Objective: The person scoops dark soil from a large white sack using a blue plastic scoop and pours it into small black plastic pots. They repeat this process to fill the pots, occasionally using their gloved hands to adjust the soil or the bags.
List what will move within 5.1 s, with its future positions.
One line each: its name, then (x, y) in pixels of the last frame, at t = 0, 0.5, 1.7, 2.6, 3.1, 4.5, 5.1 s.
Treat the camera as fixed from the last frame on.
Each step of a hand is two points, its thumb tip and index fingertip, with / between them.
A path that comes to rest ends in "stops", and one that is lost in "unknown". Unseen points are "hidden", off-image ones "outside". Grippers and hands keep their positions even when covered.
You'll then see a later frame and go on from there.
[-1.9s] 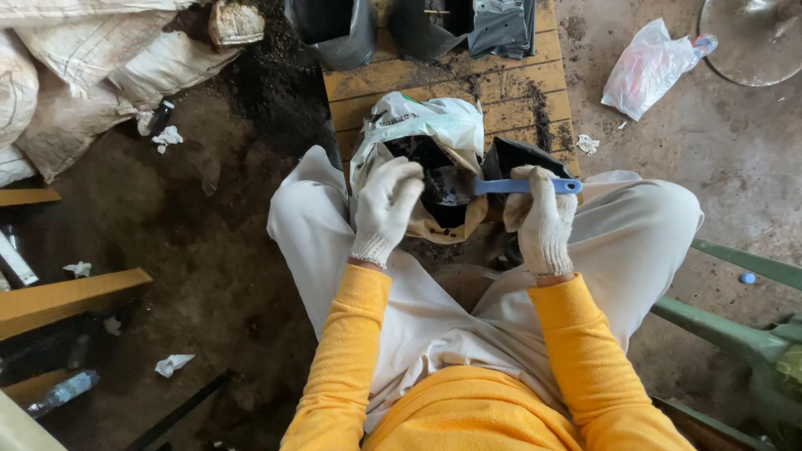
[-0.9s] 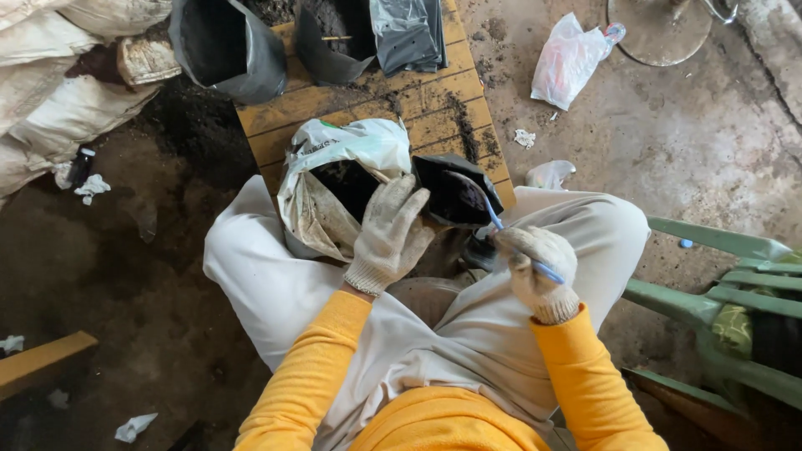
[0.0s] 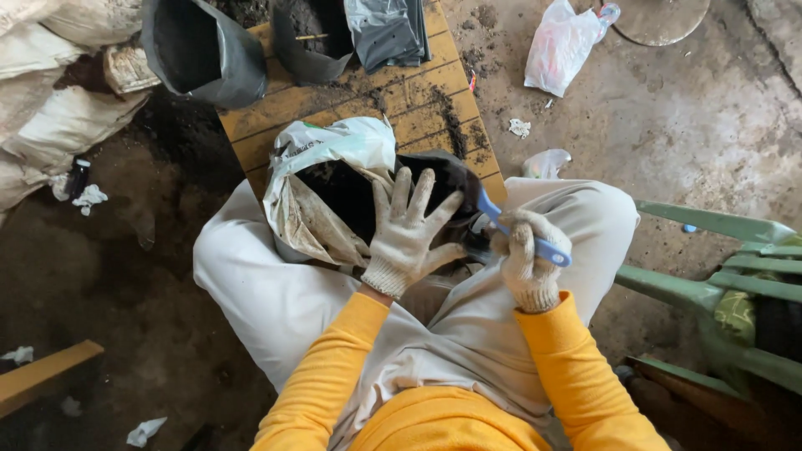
blue plastic scoop: (499, 222) (500, 222) (512, 224) (530, 207) (516, 198) (495, 196) (491, 191)
left hand: (464, 251)/(459, 194) (464, 243)/(452, 188) (465, 253)/(455, 194) (450, 249)/(429, 189) (425, 236)/(404, 196) (402, 225)/(388, 199) (386, 209)/(376, 191)
right hand: (522, 217)/(501, 215) (526, 229)/(504, 235) (546, 224)/(535, 238) (596, 199)/(570, 214) (611, 187)/(565, 201) (574, 167)/(529, 188) (565, 166)/(526, 190)

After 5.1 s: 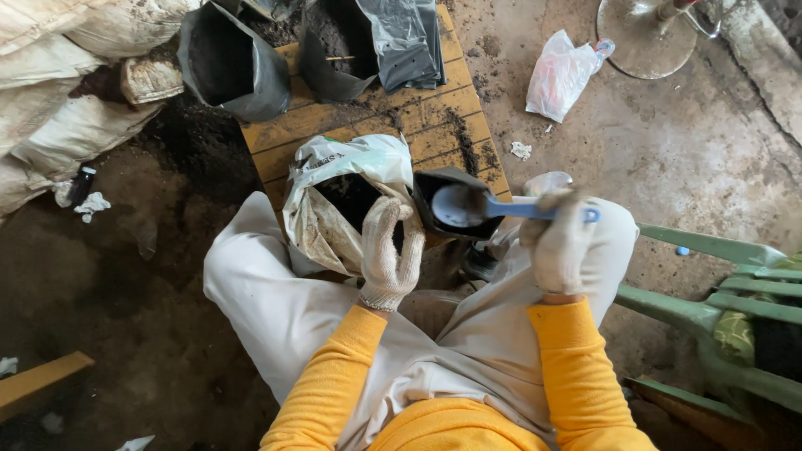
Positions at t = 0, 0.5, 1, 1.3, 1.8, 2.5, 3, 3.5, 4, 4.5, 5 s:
blue plastic scoop: (509, 209) (501, 202) (514, 219) (526, 215) (512, 215) (508, 216) (508, 216) (513, 219) (549, 257) (440, 291) (431, 281)
left hand: (413, 223)/(406, 205) (417, 217)/(404, 200) (404, 227)/(386, 202) (405, 213)/(407, 209) (411, 224)/(391, 198) (411, 228)/(393, 202) (411, 227)/(393, 201) (394, 239)/(371, 215) (367, 264)/(330, 243) (383, 255)/(365, 214) (382, 252)/(372, 224)
right hand: (581, 188)/(542, 210) (556, 177)/(526, 196) (567, 194)/(542, 215) (607, 191)/(559, 211) (578, 187)/(544, 213) (577, 193)/(536, 218) (564, 188)/(527, 216) (567, 193)/(534, 219) (615, 259)/(564, 252) (443, 304)/(430, 290) (465, 276)/(435, 271)

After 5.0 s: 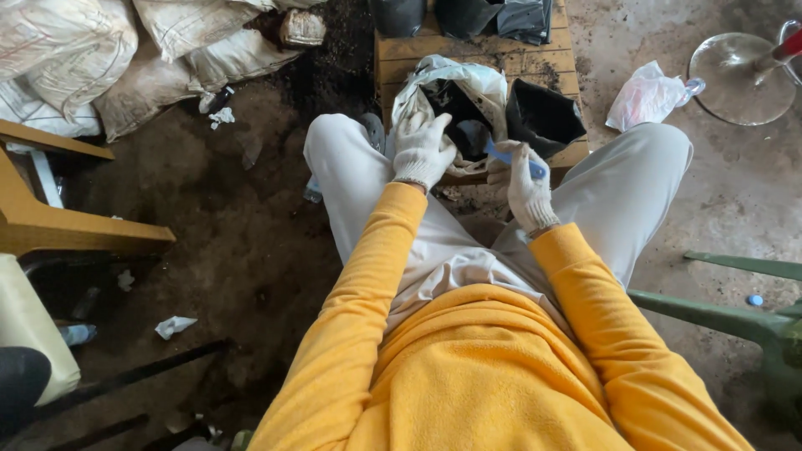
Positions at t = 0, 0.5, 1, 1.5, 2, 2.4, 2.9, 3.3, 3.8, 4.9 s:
blue plastic scoop: (495, 150) (494, 144) (500, 141) (496, 142) (498, 138) (552, 129) (549, 134) (563, 122) (557, 119) (545, 106)
left hand: (452, 142)/(449, 118) (446, 139)/(444, 112) (445, 129)/(440, 102) (441, 130)/(441, 100) (432, 122)/(428, 92) (442, 113)/(425, 90) (427, 116)/(413, 97) (437, 119)/(423, 99) stops
right hand: (527, 141)/(499, 145) (534, 132)/(504, 136) (543, 131)/(511, 132) (542, 131)/(509, 133) (550, 130)/(515, 130) (567, 130)/(550, 129) (550, 149)/(538, 137) (597, 121)/(568, 125) (568, 104)/(562, 114) (547, 121)/(543, 119)

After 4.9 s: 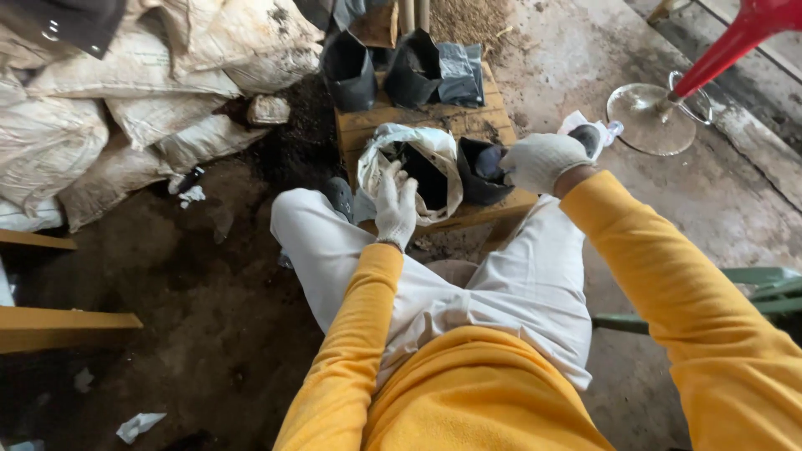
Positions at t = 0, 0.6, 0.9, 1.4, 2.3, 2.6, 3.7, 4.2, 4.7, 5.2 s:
blue plastic scoop: (504, 162) (500, 165) (506, 173) (512, 170) (507, 172) (514, 177) (533, 168) (533, 167) (531, 172) (457, 203)
left hand: (412, 177)/(398, 164) (412, 190)/(402, 172) (411, 184)/(398, 170) (437, 192)/(427, 178) (445, 192)/(436, 184) (441, 187)/(433, 180) (422, 183)/(421, 175) (421, 177)/(417, 170) (394, 171)/(393, 163) (426, 206)/(413, 182)
right hand: (507, 174)/(504, 173) (501, 175)/(496, 170) (514, 183)/(509, 185) (513, 177)/(507, 168) (504, 184)/(505, 184) (516, 185)/(516, 183) (558, 160)/(548, 148) (563, 159)/(554, 161) (558, 166)/(543, 167) (460, 212)/(449, 204)

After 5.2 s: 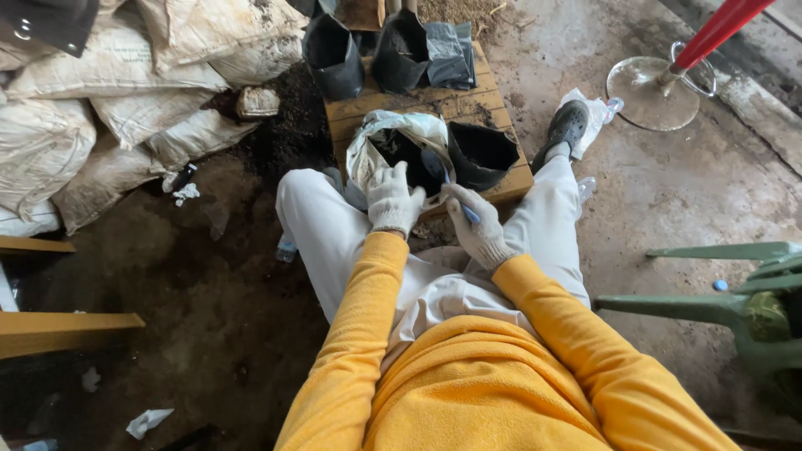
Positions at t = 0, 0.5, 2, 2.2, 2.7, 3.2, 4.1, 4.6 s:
blue plastic scoop: (449, 185) (446, 187) (454, 180) (481, 166) (498, 169) (498, 173) (519, 155) (509, 165)
left hand: (419, 190)/(405, 165) (415, 180)/(407, 164) (395, 159)/(387, 143) (405, 163)/(392, 142) (412, 163)/(397, 143) (431, 180)/(413, 154) stops
right hand: (452, 195)/(440, 187) (481, 178)/(452, 176) (502, 177)/(466, 173) (530, 170)/(496, 162) (503, 189)/(491, 172) (504, 191)/(491, 176) (560, 145)/(535, 154) (539, 146)/(518, 169)

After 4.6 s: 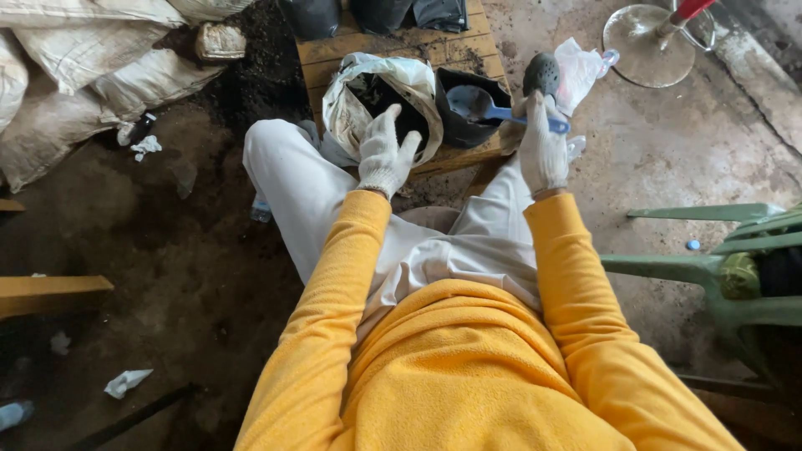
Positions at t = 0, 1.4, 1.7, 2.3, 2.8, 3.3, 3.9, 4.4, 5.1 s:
blue plastic scoop: (504, 113) (505, 96) (500, 111) (514, 100) (509, 120) (514, 119) (518, 118) (514, 121) (530, 108)
right hand: (539, 90)/(513, 118) (556, 86)/(531, 101) (537, 94)/(525, 105) (552, 85)/(529, 104) (534, 101)/(519, 120) (545, 98)/(533, 111) (532, 101)/(521, 115) (516, 97)/(512, 105) (535, 110)/(537, 95)

